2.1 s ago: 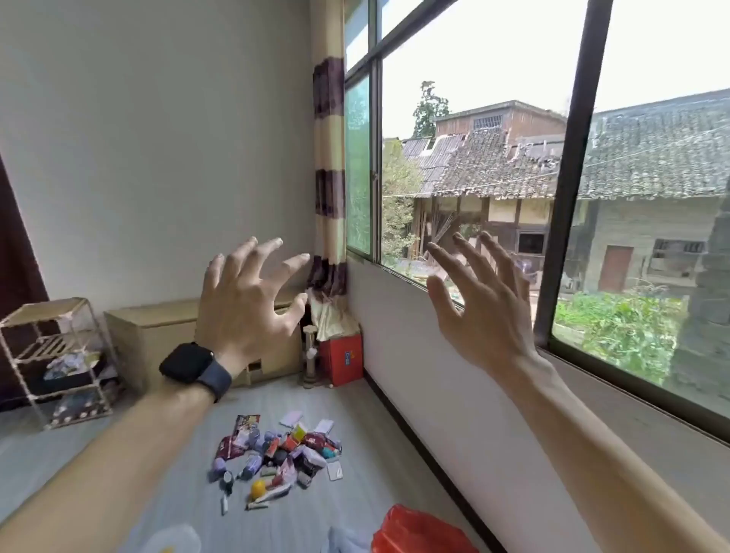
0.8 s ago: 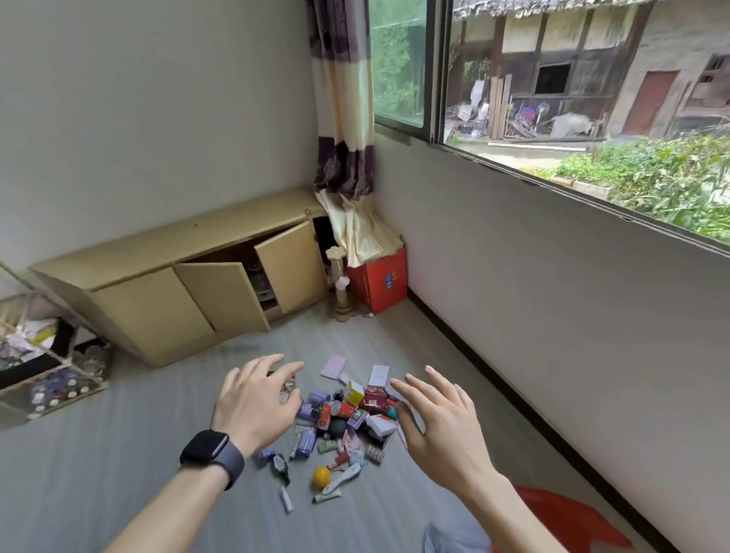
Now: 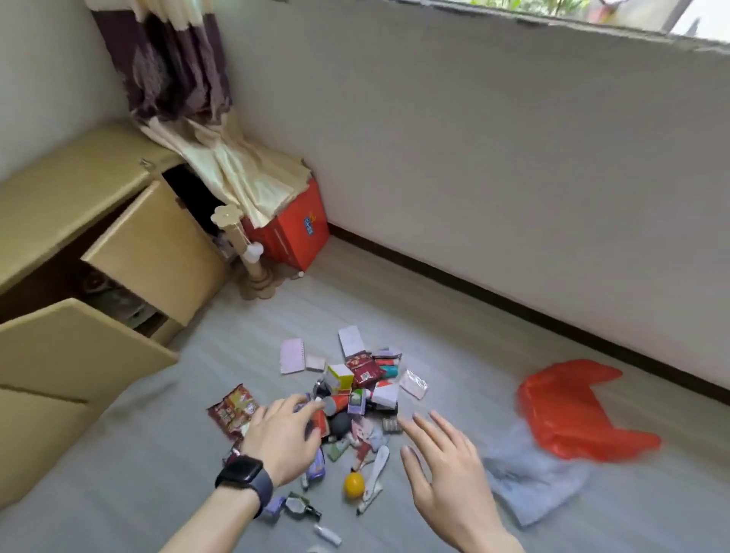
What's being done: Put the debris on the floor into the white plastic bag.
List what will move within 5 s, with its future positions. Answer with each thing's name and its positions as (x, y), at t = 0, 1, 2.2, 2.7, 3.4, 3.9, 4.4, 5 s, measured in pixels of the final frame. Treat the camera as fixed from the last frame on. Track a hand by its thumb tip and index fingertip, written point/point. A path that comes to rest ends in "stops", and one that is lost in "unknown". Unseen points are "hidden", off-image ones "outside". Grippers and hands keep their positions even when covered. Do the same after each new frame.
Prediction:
white plastic bag: (534, 473) (534, 473) (417, 472) (417, 487) (415, 524) (423, 502) (417, 505) (457, 534)
left hand: (317, 426)/(325, 400) (379, 487)/(383, 464) (374, 476)/(384, 439) (409, 503)/(400, 497) outside/(443, 529) (421, 520)/(420, 502) (371, 473)/(369, 459) (433, 522)/(431, 508)
right hand: (404, 449)/(398, 421) (450, 477)/(472, 459) (437, 522)/(423, 508) (451, 520)/(438, 513) (434, 506)/(434, 502) (432, 530)/(429, 498) (448, 523)/(448, 521) (456, 549)/(456, 531)

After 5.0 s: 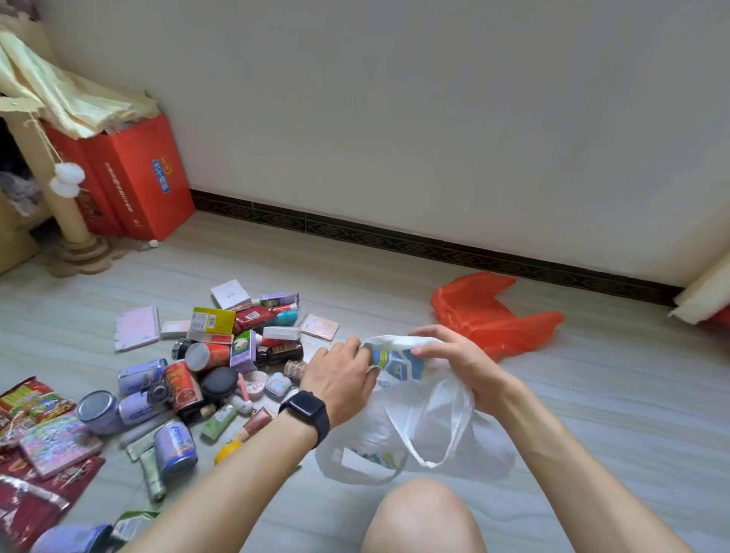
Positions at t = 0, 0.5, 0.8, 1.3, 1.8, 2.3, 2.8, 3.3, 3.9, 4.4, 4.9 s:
white plastic bag: (411, 416) (402, 425) (399, 417) (411, 450) (397, 450) (427, 444) (399, 445) (406, 425) (402, 445) (396, 443) (396, 443)
left hand: (372, 364)/(366, 355) (347, 385)/(336, 371) (350, 393)/(340, 387) (391, 407)/(390, 397) (350, 407)/(373, 402) (380, 394)/(392, 367) (396, 423)/(389, 422) (363, 389)/(375, 373) (371, 423)/(379, 410) (212, 401)/(224, 373) (182, 368)/(165, 356)
right hand: (412, 356)/(406, 343) (430, 391)/(445, 393) (445, 432)/(451, 411) (465, 449)/(443, 424) (430, 435)/(426, 404) (424, 493)/(431, 488) (417, 430)/(416, 431) (453, 439)/(446, 409) (403, 451)/(402, 410) (297, 382)/(291, 350) (221, 366)/(187, 343)

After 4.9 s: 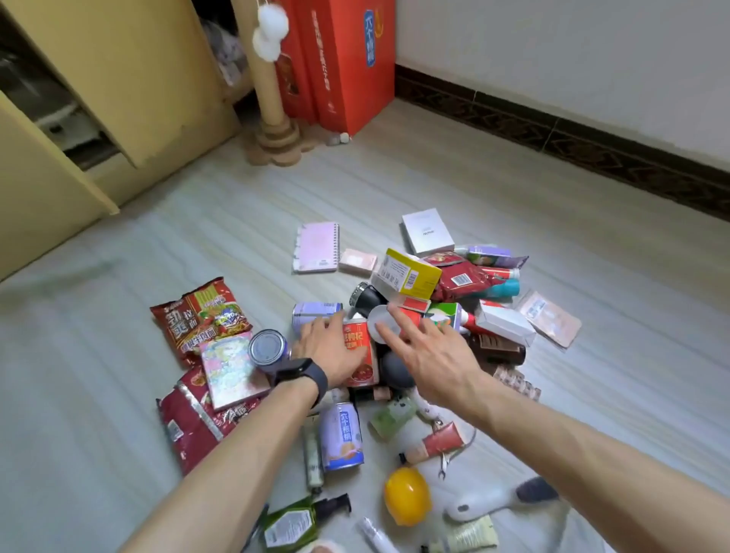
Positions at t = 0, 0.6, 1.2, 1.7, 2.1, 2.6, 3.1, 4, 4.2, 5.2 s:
red can with white lid: (358, 351) (371, 360) outside (660, 537) (637, 520) stops
red can with white lid: (390, 323) (477, 372) outside outside hidden hidden hidden outside stops
purple can: (235, 520) (235, 520) (235, 520) (235, 520) (235, 520) (235, 520) (229, 511) outside outside outside
purple can: (341, 434) (341, 434) (341, 434) (341, 434) (341, 434) (341, 434) (338, 427) outside outside outside
left hand: (364, 343)/(345, 312) (380, 383)/(373, 341) outside (648, 544)/(693, 497) (534, 472)/(558, 420) (211, 493)/(196, 440) (238, 482)/(202, 494) outside/(618, 491) outside outside/(650, 546)
right hand: (418, 364)/(380, 315) (474, 398)/(505, 348) outside outside outside/(685, 506) (365, 540)/(333, 435) (310, 454)/(355, 424) outside outside outside

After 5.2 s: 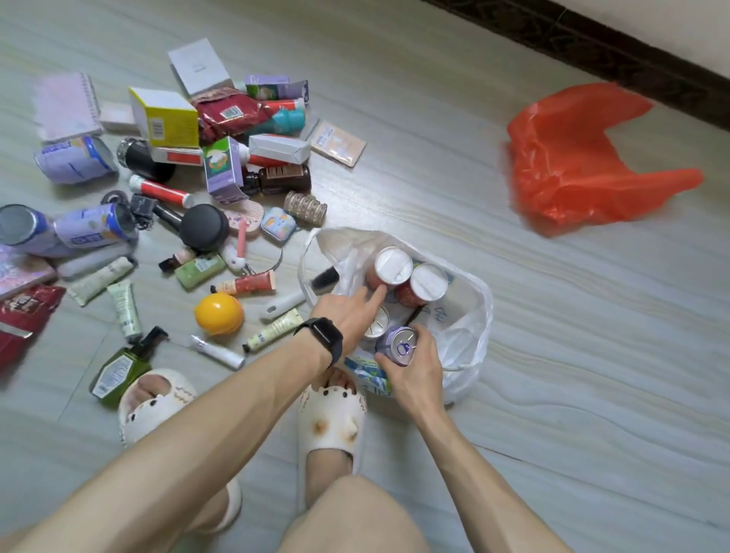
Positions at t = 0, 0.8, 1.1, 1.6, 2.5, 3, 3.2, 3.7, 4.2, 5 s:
purple can: (398, 345) (397, 335) (396, 337) (387, 357) (404, 341) stops
purple can: (25, 228) (25, 228) (25, 228) (25, 228) (25, 228) (25, 228) (25, 228) (28, 222) (49, 218) (346, 283)
purple can: (94, 226) (94, 226) (94, 226) (94, 226) (94, 226) (94, 226) (94, 226) (77, 227) (165, 236) (443, 319)
left hand: (352, 317)/(381, 278) (355, 331)/(382, 288) (364, 315)/(368, 300) (354, 335)/(367, 299) (341, 279)/(363, 244) (91, 309)/(79, 263) (100, 334)/(74, 291) (57, 245)/(48, 198) (74, 223)/(29, 204) (361, 290)/(331, 270)
right hand: (378, 354)/(409, 326) (381, 349)/(405, 317) (380, 350)/(407, 318) (371, 374)/(396, 329) (399, 315)/(399, 260) (153, 278)/(118, 225) (173, 288)/(153, 262) (95, 236)/(90, 200) (137, 270)/(166, 221) (421, 331)/(464, 305)

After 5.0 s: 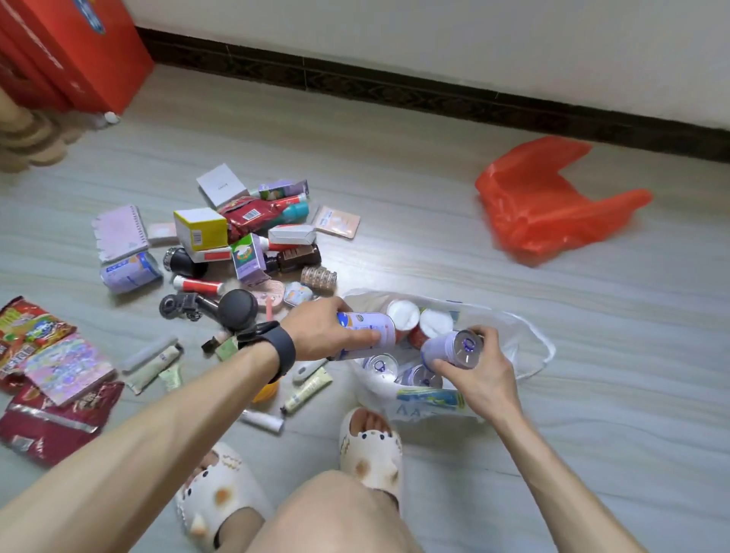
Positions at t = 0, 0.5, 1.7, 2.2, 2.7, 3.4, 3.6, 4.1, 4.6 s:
purple can: (420, 377) hidden (454, 392) (456, 398) stops
purple can: (365, 331) (321, 324) (428, 381) stops
purple can: (452, 350) (414, 330) (410, 348) stops
yellow lemon: (266, 391) (266, 391) (266, 391) (266, 391) (266, 391) (259, 380) (244, 371) (348, 327) (464, 378)
white brush with black bristles: (308, 368) (308, 368) (308, 368) (308, 368) (308, 368) (317, 348) (322, 347) (463, 349) (459, 345)
left hand: (378, 333)/(351, 323) (332, 318)/(305, 316) (427, 381)/(423, 371) (382, 367)/(404, 334) (182, 335)/(186, 306) (267, 391)/(257, 358) (260, 382)/(241, 346) (359, 357)/(357, 299) (442, 406)/(436, 357)
right hand: (435, 363)/(466, 334) (397, 342)/(427, 318) (445, 411)/(451, 374) (496, 378)/(477, 349) (302, 376)/(287, 346) (296, 370)/(291, 353) (315, 336)/(320, 338) (453, 388)/(447, 365) (455, 359)/(460, 365)

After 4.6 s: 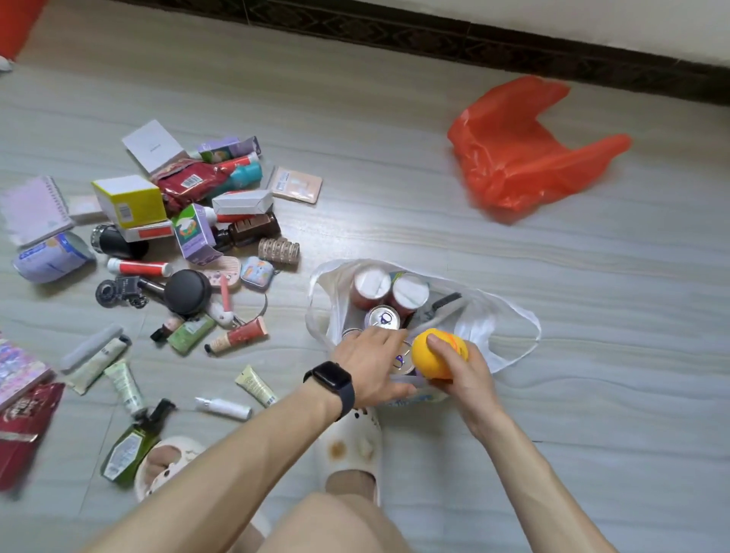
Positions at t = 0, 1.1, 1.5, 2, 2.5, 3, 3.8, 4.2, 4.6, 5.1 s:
green pump bottle: (132, 448) (132, 448) (148, 426) (143, 430) (196, 330) (438, 354) (463, 322) stops
yellow-green tube with black cap: (257, 387) (257, 387) (244, 382) (285, 365) (413, 329) (412, 325) (409, 319) (409, 319) hidden hidden
small white bottle: (224, 407) (224, 407) (224, 407) (224, 407) (224, 407) (224, 407) (224, 407) (224, 407) (209, 398) (333, 354)
pale green tube: (125, 388) (125, 388) (125, 388) (125, 388) (125, 388) (125, 388) (125, 388) (125, 388) (138, 375) (237, 356)
left hand: (416, 385)/(409, 332) (107, 342)/(107, 306) (147, 436)/(154, 408) (155, 436)/(150, 418) (220, 329)/(213, 298) (422, 359)/(415, 326) (369, 365)/(381, 330) (212, 346)/(189, 312) (149, 409)/(146, 381) (233, 382)/(239, 367)
right hand: (428, 336)/(434, 339) (236, 368)/(241, 341) (247, 410)/(237, 395) (304, 358)/(292, 341) (413, 354)/(415, 340) (453, 331)/(458, 350) (467, 330)/(473, 313) (302, 359)/(298, 346) (224, 408)/(204, 393) (333, 367)/(337, 354)

